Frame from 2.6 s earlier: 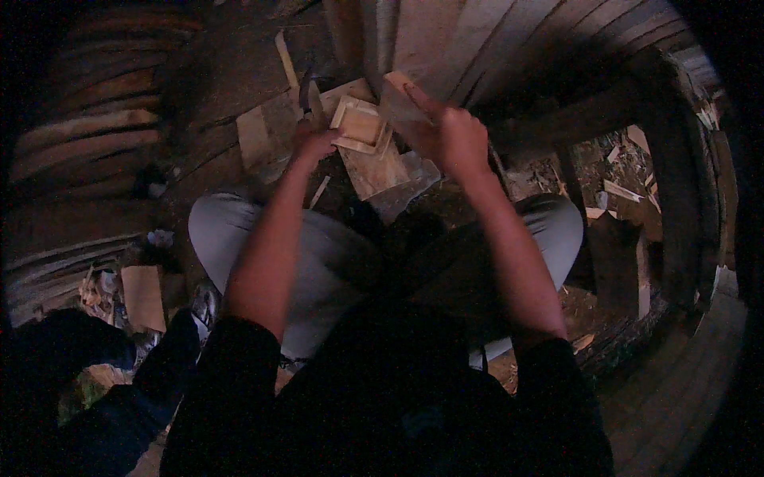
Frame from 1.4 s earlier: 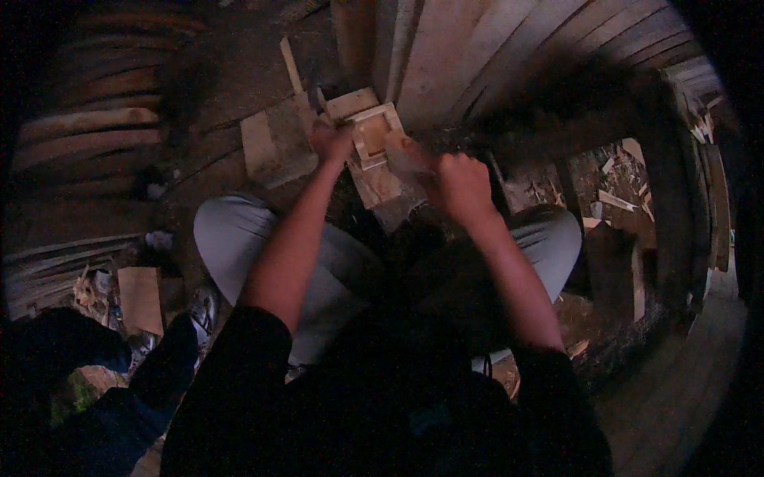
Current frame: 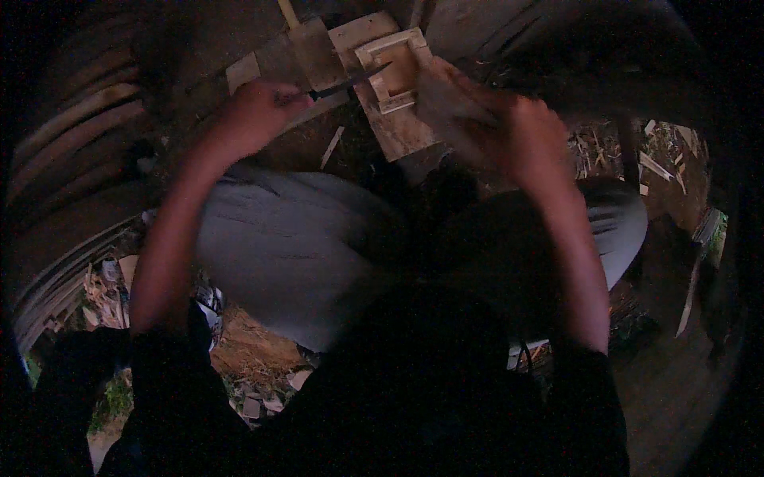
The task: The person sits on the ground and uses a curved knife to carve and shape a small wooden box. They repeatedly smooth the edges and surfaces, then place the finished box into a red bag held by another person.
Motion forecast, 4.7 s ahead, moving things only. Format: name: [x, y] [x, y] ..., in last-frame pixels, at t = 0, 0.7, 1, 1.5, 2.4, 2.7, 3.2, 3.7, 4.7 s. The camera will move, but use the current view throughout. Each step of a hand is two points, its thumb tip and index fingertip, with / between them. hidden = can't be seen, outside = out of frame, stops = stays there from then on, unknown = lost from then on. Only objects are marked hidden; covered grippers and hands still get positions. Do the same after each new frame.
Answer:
curved knife: [325, 92] [339, 107] [338, 107] [332, 106] [335, 109] [336, 109] hidden hidden hidden
flat wooden board: [456, 110] [454, 106] [455, 108] [451, 115] [457, 109] [455, 103] [396, 75] [416, 57] [403, 88]
left hand: [305, 100]/[293, 96] [315, 134]/[309, 130] [311, 134]/[304, 134] [304, 132]/[290, 136] [315, 137]/[302, 144] [313, 141]/[304, 149] [304, 136]/[306, 132] [318, 142]/[322, 138] [334, 156]/[342, 143]
right hand: [474, 125]/[484, 102] [479, 123]/[463, 81] [490, 129]/[489, 114] [490, 137]/[490, 132] [496, 135]/[488, 119] [487, 135]/[465, 88] [439, 112]/[439, 55] [421, 119]/[412, 82] [410, 133]/[394, 94]

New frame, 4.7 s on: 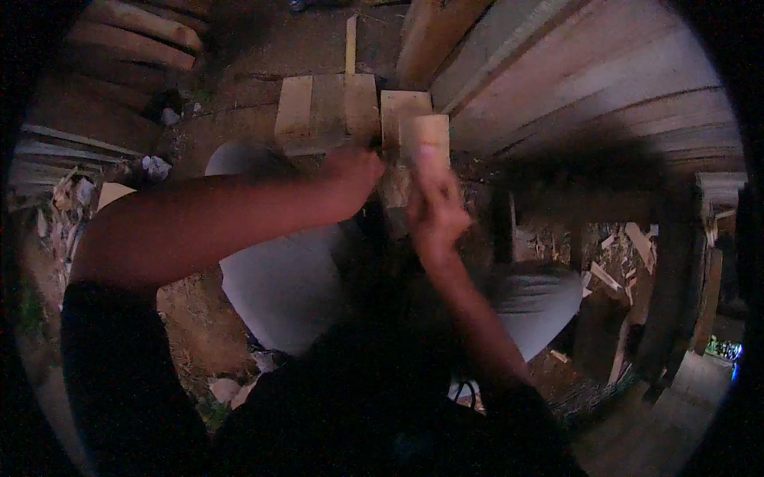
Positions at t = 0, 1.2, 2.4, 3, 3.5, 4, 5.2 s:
curved knife: hidden hidden [345, 130] [374, 114] [364, 97] [369, 96] [375, 121]
flat wooden board: [426, 149] [417, 150] [439, 152] [447, 165] [456, 169] [461, 161] [457, 156]
left hand: [348, 183]/[357, 177] [358, 185]/[362, 174] [347, 127]/[338, 116] [357, 120]/[353, 106] [350, 57]/[351, 67] [363, 46]/[362, 53] [364, 76]/[363, 84]
right hand: [416, 184]/[420, 150] [419, 185]/[415, 150] [454, 188]/[456, 159] [454, 189]/[459, 159] [453, 192]/[463, 172] [468, 183]/[474, 151] [462, 179]/[468, 153]

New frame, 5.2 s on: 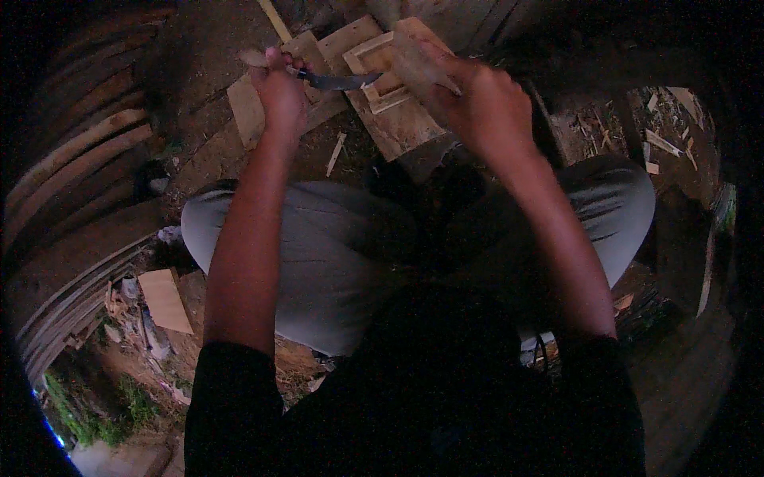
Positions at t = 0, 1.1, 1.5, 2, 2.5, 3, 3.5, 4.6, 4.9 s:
curved knife: [318, 80] [327, 85] [274, 85] [257, 55] [231, 99] [139, 105] [152, 104] [182, 69] [193, 58]
flat wooden board: [424, 69] [378, 61] [425, 59] [427, 82] [402, 51] [445, 87] [350, 107] [476, 96] [476, 96]
left hand: [274, 47]/[281, 54] [294, 59]/[295, 61] [236, 67]/[233, 66] [247, 37]/[244, 35] [189, 96]/[188, 100] [137, 99]/[130, 101] [142, 126]/[147, 134] [200, 85]/[221, 75] [197, 47]/[202, 51]
right hand: [445, 93]/[435, 59] [401, 70]/[382, 32] [446, 74]/[430, 19] [450, 109]/[457, 47] [418, 84]/[425, 24] [465, 71]/[475, 59] [359, 94]/[361, 77] [373, 105]/[372, 59] [393, 115]/[391, 87]

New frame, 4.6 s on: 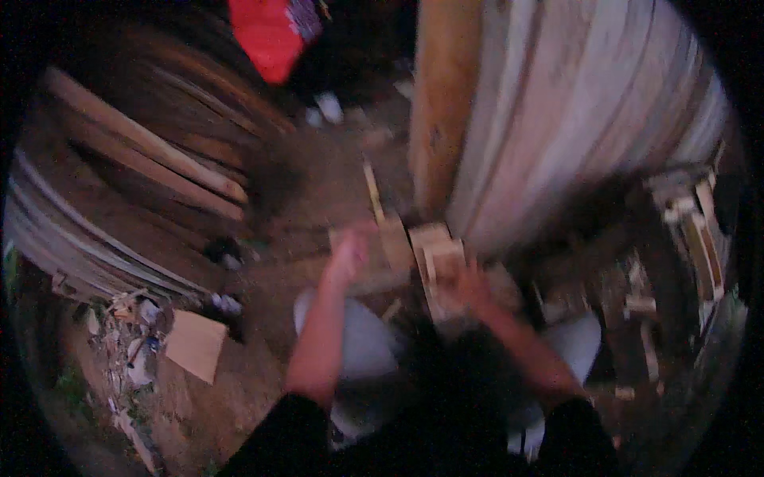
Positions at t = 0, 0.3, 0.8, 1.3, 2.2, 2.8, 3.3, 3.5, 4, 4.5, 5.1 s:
curved knife: [349, 214] [360, 213] [361, 190] [362, 163] [362, 270] hidden hidden hidden hidden hidden [377, 186]
small wooden box: [445, 264] [439, 274] [451, 294] [678, 363] hidden hidden hidden hidden hidden [69, 329] hidden
left hand: [348, 230]/[360, 232] [368, 211]/[363, 213] [390, 96]/[375, 101] [350, 178]/[346, 177] [383, 267]/[375, 258] [382, 259]/[372, 253] [394, 232]/[386, 231] [404, 221]/[395, 216] [405, 202]/[392, 198] [398, 205]/[393, 200] [383, 184]/[381, 183]
right hand: [435, 288]/[442, 260] [439, 301]/[443, 282] [451, 308]/[449, 293] [603, 375]/[618, 339] unknown

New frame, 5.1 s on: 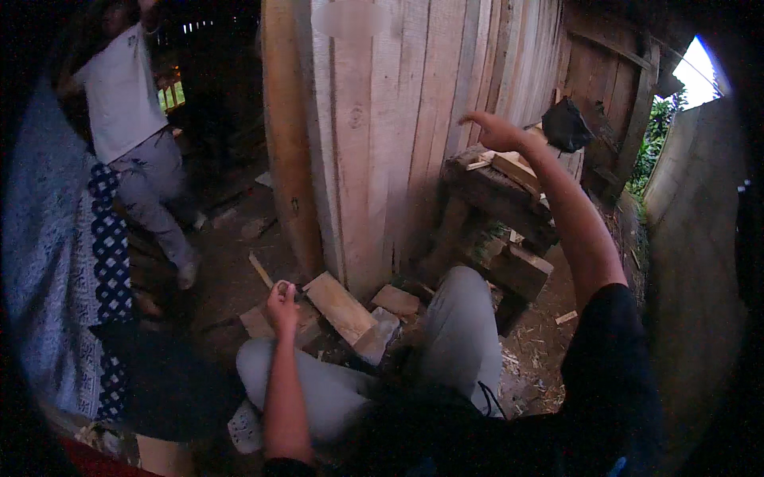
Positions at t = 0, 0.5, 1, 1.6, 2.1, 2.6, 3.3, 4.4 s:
curved knife: [285, 290] hidden hidden hidden hidden hidden hidden [285, 320]
narrow wooden strips: [481, 161] [478, 170] [471, 108] hidden hidden hidden hidden hidden
left hand: [291, 288]/[288, 286] [298, 291]/[293, 289] [286, 301]/[279, 297] [296, 291]/[289, 290] [301, 292]/[293, 291] [291, 299]/[283, 295] [275, 306]/[272, 303] [280, 313]/[276, 311]
right hand: [477, 140]/[457, 125] [487, 173]/[479, 161] [468, 115]/[472, 104] unknown

